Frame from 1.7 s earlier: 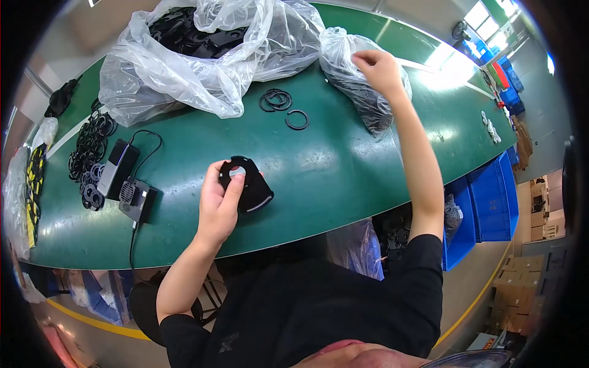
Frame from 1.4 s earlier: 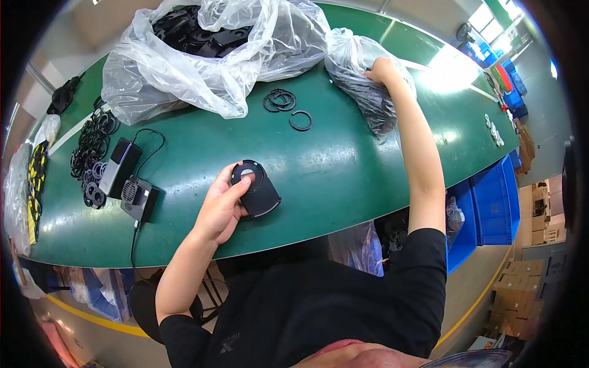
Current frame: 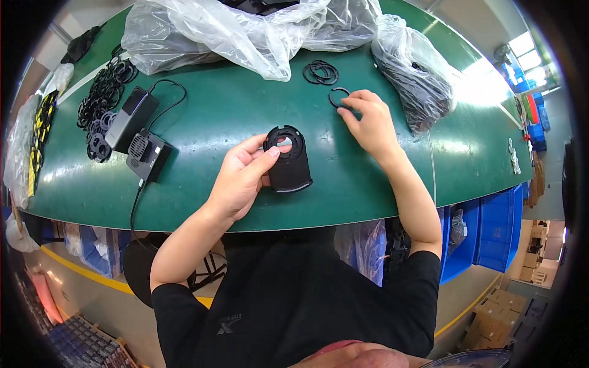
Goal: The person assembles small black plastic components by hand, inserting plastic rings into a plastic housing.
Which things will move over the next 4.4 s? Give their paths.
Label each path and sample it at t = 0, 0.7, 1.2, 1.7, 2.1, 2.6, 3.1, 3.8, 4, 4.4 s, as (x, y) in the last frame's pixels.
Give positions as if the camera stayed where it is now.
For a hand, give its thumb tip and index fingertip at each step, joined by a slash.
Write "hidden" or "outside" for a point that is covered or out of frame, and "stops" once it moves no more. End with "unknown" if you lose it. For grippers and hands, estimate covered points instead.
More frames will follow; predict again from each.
black plastic housing with round hole: (288, 160) (284, 155) (294, 160) (299, 164) (297, 169) (298, 178) (298, 184) (296, 162) stops
thin black split ring: (340, 98) (318, 139) (305, 147) (300, 150) (296, 154) (304, 164) (306, 172) (299, 151) stops
left hand: (276, 147)/(288, 136) (266, 141)/(282, 134) (278, 150)/(293, 138) (285, 154)/(301, 142) (289, 157)/(299, 145) (293, 165)/(302, 155) (291, 167)/(301, 164) (289, 164)/(292, 146) (290, 166)/(294, 146) (291, 169)/(295, 148)
right hand: (343, 109)/(344, 102) (319, 147)/(320, 117) (313, 162)/(313, 117) (306, 166)/(306, 127) (302, 168)/(301, 135) (305, 156)/(301, 150) (300, 160)/(298, 158) (306, 166)/(307, 133) (307, 163)/(310, 137) (309, 166)/(314, 154)

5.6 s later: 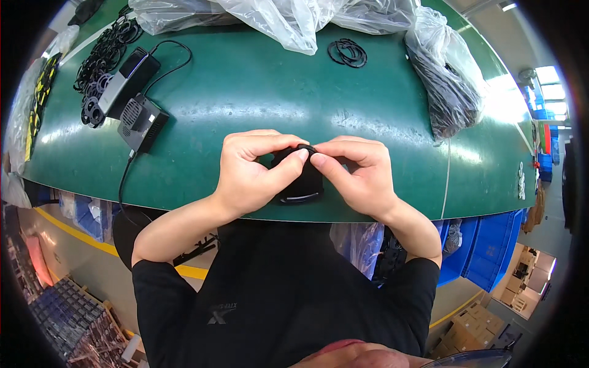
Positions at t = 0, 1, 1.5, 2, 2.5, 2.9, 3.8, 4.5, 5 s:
black plastic housing with round hole: (300, 174) (319, 148) (324, 158) (342, 220) (398, 243) (396, 235) hidden hidden hidden
thin black split ring: (303, 157) (319, 131) (326, 144) (350, 210) hidden hidden hidden hidden hidden
black plastic housing with round hole: hidden hidden hidden hidden hidden hidden hidden (286, 78) (282, 140)
left hand: (301, 153)/(305, 145) (306, 156)/(317, 147) (310, 160)/(320, 157) (311, 182)/(321, 181) (276, 139)/(294, 130) (284, 150)/(293, 130) (311, 166)/(319, 149) (263, 126)/(277, 96) (261, 110)/(276, 102)
right hand: (316, 158)/(313, 147) (325, 141)/(321, 124) (342, 130)/(330, 123) (368, 208)/(362, 199) (407, 250)/(405, 249) (407, 231)/(410, 228) outside (312, 117)/(285, 70) (410, 70)/(419, 58)

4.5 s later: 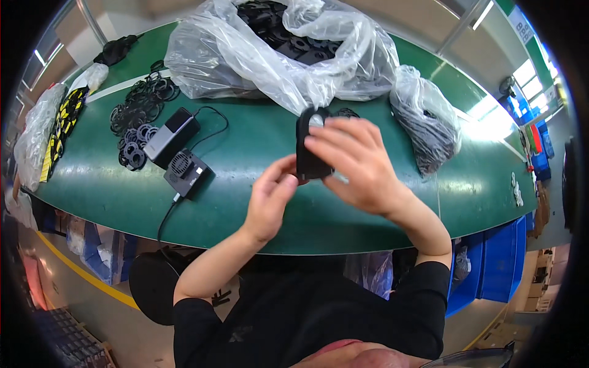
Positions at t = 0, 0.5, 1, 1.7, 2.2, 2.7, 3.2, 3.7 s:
black plastic housing with round hole: (313, 144) (305, 192) (310, 194) (311, 198) (311, 199) (311, 198) (312, 197) (319, 196)
left hand: (296, 179)/(303, 157) (291, 168)/(300, 162) (295, 171)/(304, 165) (298, 175)/(307, 169) (300, 176)/(310, 171) stops
right hand: (330, 171)/(314, 140) (395, 126)/(400, 115) (425, 109)/(422, 99) (411, 105)/(415, 104) (407, 106)/(406, 102) (406, 96)/(406, 90) (407, 100)/(406, 98) (423, 103)/(424, 101)

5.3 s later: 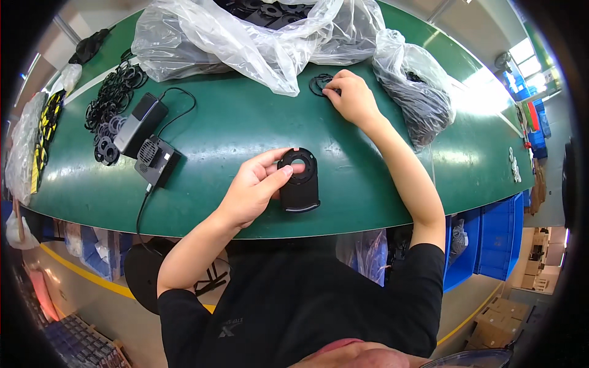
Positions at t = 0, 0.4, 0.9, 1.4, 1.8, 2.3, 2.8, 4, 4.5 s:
black plastic housing with round hole: (299, 181) (298, 180) (296, 177) (285, 162) (292, 168) (302, 172) (302, 173) (298, 187) (299, 195)
flat black notched ring: (298, 166) (297, 164) (294, 162) (280, 147) (287, 154) (301, 159) (301, 160) (302, 174) (305, 183)
thin black split ring: (325, 86) (335, 83) (327, 95) (321, 162) (321, 154) (301, 158) (302, 160) (303, 173) (305, 183)
left hand: (288, 165)/(296, 149) (289, 166)/(296, 149) (286, 164)/(293, 148) (265, 145)/(276, 134) (276, 152)/(288, 145) (287, 162)/(302, 150) (292, 166)/(303, 152) (294, 172)/(302, 163) (293, 176)/(302, 171)
right hand: (327, 91)/(329, 86) (342, 68)/(338, 69) (338, 88)/(333, 81) (331, 156)/(337, 147) (323, 169)/(326, 133) (309, 177)/(310, 138) (309, 176)/(310, 143) (304, 165)/(300, 158) (302, 169)/(297, 167)

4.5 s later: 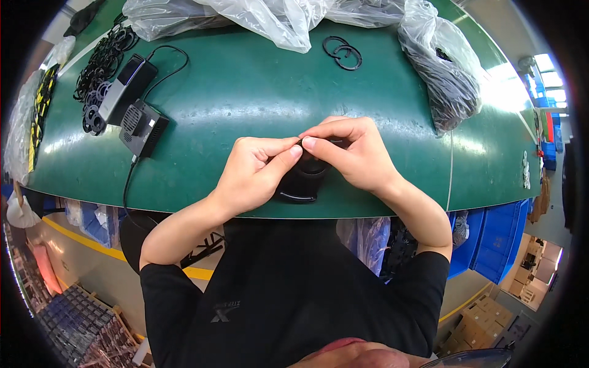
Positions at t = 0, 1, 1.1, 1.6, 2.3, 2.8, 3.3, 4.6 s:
black plastic housing with round hole: (303, 172) (304, 146) (305, 146) (302, 147) (307, 154) (298, 168) (301, 168) (316, 156)
flat black notched ring: (310, 159) (306, 132) (307, 133) (304, 133) (308, 140) (299, 151) (300, 152) (313, 138)
thin black split ring: (311, 158) (310, 133) (311, 134) (310, 134) (309, 139) (300, 151) (300, 152) (313, 138)
left hand: (297, 149)/(308, 144) (297, 150)/(300, 121) (299, 152)/(301, 123) (297, 152)/(299, 125) (302, 159)/(304, 114) (299, 151)/(305, 139) (297, 144)/(304, 137) (300, 147)/(315, 137)
right hand: (308, 142)/(303, 139) (316, 148)/(328, 128) (317, 152)/(328, 137) (318, 151)/(325, 133) (329, 137)/(323, 129) (314, 153)/(311, 142) (313, 147)/(307, 143) (332, 120)/(319, 119)

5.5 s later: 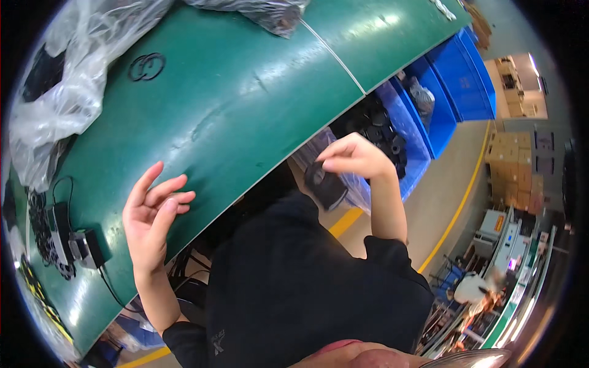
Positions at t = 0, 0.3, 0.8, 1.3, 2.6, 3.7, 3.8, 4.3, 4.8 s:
black plastic housing with round hole: (325, 185) (378, 145) hidden hidden hidden hidden hidden hidden hidden
black plastic housing with round hole: hidden hidden hidden hidden (78, 133) (171, 178) (172, 177) (168, 177) (168, 173)
flat black notched ring: hidden hidden hidden hidden hidden hidden hidden outside (142, 161)
left hand: (173, 198)/(160, 163) (178, 201)/(169, 168) (179, 201)/(171, 169) (179, 190)/(180, 160) (122, 187)/(97, 166) (142, 172)/(148, 160) (148, 171)/(152, 158) (146, 171)/(152, 153) (139, 170)/(153, 146)
right hand: (329, 161)/(322, 158) (390, 143)/(388, 141) (387, 119)/(385, 115) (144, 27)/(126, 25) (79, 105)/(74, 97) outside outside outside (182, 174)/(149, 172)

